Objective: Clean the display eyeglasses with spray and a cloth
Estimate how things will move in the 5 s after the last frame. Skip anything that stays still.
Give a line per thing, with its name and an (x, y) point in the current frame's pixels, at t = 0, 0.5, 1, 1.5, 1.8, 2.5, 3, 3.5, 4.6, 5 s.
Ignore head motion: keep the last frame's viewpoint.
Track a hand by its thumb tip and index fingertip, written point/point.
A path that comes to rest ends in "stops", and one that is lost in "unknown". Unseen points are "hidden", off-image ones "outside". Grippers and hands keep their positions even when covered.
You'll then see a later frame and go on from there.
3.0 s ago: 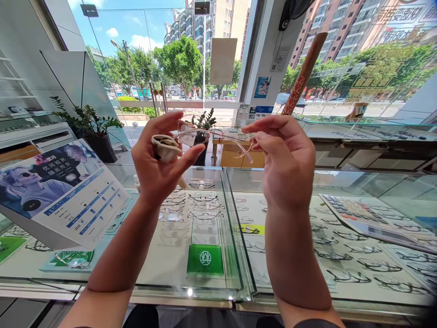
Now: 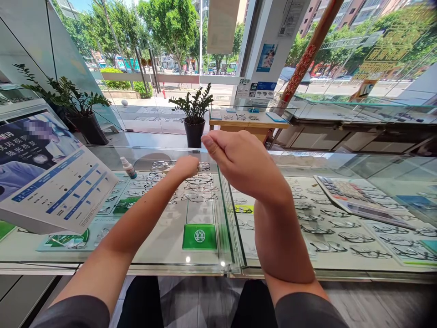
black round-frame eyeglasses: hidden hidden (205, 148) (201, 120) (198, 115) (192, 110) (196, 114) (171, 91) (180, 136) (218, 160)
beige cleaning cloth: hidden hidden (196, 143) (169, 127) (168, 127) (162, 124) (169, 125) (146, 113) (129, 170) hidden
right hand: (198, 134)/(212, 160) (199, 160)/(202, 168) (212, 150)/(207, 154) (204, 131)/(207, 140) (220, 122)/(216, 127) (248, 104)/(234, 101) (215, 122)/(205, 121) (219, 124)/(216, 135) (177, 154)/(173, 143) (217, 163)/(212, 167)

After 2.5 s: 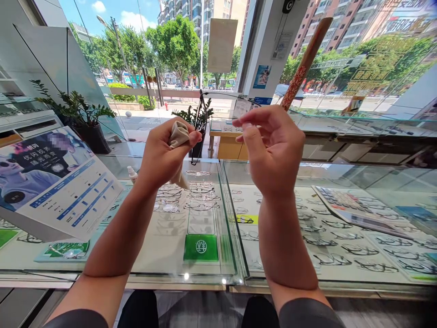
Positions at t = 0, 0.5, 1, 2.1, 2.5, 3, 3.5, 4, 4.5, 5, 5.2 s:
black round-frame eyeglasses: (199, 128) (203, 131) (183, 113) (189, 149) (220, 170) (223, 167) (222, 167) (216, 173) (208, 177) (204, 180) (199, 185)
beige cleaning cloth: (178, 141) (183, 142) (168, 134) (145, 179) hidden hidden hidden (79, 262) stops
small spray bottle: (132, 176) (132, 176) (132, 176) (132, 176) (132, 176) (130, 174) (142, 162) (176, 183) (173, 188) (171, 188) (176, 187)
left hand: (201, 134)/(193, 140) (206, 136)/(198, 143) (192, 121)/(183, 132) (167, 161)/(162, 152) (132, 203)/(128, 190) (141, 174)/(122, 168) (151, 164)/(148, 159) (173, 164)/(180, 181) (167, 163)/(176, 193) (165, 161)/(174, 192) (175, 168)/(183, 189)
right hand: (247, 124)/(235, 121) (219, 138)/(210, 136) (222, 139)/(219, 148) (187, 165)/(182, 155) (219, 172)/(214, 176) (223, 172)/(217, 175) (222, 173)/(217, 176) (215, 175)/(210, 180) (207, 180)/(203, 185) (204, 182)/(200, 189) (198, 187)/(195, 194)

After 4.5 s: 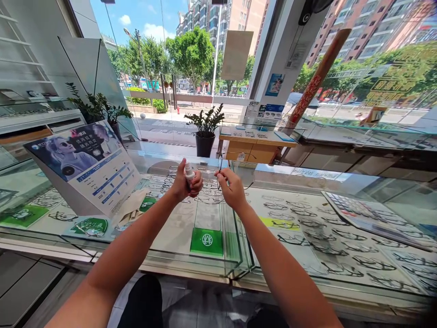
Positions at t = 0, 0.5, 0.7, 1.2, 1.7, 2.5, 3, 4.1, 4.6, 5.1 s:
black round-frame eyeglasses: (220, 171) (217, 173) (212, 177) (215, 173) (221, 171) (227, 168) (227, 169) (224, 169) (227, 172) (227, 172)
beige cleaning cloth: (130, 208) (130, 208) (130, 208) (130, 208) (130, 208) (130, 208) (130, 208) (112, 211) (185, 205) (212, 190)
small spray bottle: (190, 176) (188, 175) (193, 175) (195, 177) (199, 179) (158, 161) (152, 165) (155, 170) stops
left hand: (186, 155)/(191, 182) (184, 153)/(189, 181) (193, 159)/(197, 180) (199, 164)/(200, 183) (203, 170)/(197, 186) (163, 160)/(161, 161) (159, 171)/(150, 163) (138, 204)/(137, 200) (177, 169)/(173, 171) (208, 166)/(206, 171)
right hand: (219, 174)/(215, 178) (216, 175)/(212, 181) (211, 178)/(208, 185) (215, 174)/(210, 181) (222, 170)/(217, 175) (228, 167)/(222, 171) (229, 168)/(222, 174) stops

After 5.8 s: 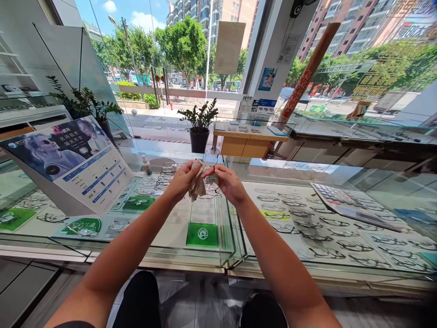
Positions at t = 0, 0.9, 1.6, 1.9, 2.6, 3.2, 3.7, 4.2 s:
black round-frame eyeglasses: (211, 169) (206, 175) stops
right hand: (214, 169)/(208, 175) (204, 174)/(200, 182) stops

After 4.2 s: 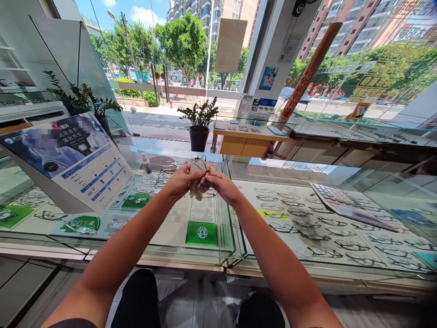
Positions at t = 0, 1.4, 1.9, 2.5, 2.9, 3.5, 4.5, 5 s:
black round-frame eyeglasses: (206, 175) (206, 175) (205, 175) (206, 177) (206, 175) (206, 177) (207, 177) (215, 168)
beige cleaning cloth: (197, 179) (195, 179) (196, 178) (193, 179) (195, 176) (193, 181) (196, 181) (202, 187)
left hand: (208, 171)/(210, 170) (204, 171)/(207, 161) (208, 171)/(203, 173) (201, 165)/(202, 176) (208, 173)/(204, 172) (202, 168)/(204, 174) (200, 160)/(203, 170) (204, 164)/(207, 176)
right hand: (203, 175)/(202, 184) (205, 174)/(204, 183) (203, 175)/(202, 185) (205, 176)/(204, 185) (205, 175)/(204, 184) (207, 174)/(207, 183) (208, 171)/(208, 180) (219, 161)/(214, 168)

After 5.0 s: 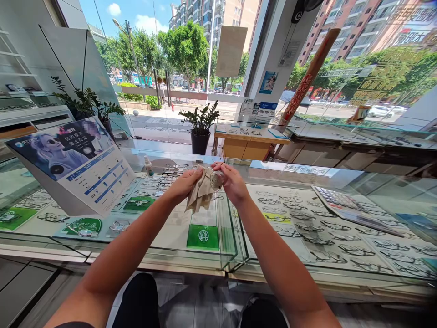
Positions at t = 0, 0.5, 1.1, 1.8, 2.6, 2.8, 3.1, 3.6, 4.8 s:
left hand: (206, 167)/(209, 178) (207, 171)/(214, 181) (211, 174)/(210, 183) (216, 183)/(213, 186) (212, 172)/(209, 178) (212, 174)/(208, 182) (215, 183)/(211, 185) (214, 174)/(211, 179) (212, 174)/(208, 176)
right hand: (220, 164)/(216, 171) (214, 168)/(210, 174) (212, 168)/(206, 171) (215, 167)/(209, 169) (210, 170)/(199, 168) (212, 168)/(203, 171) (214, 167)/(207, 171) (210, 170)/(204, 172) (209, 171)/(203, 166)

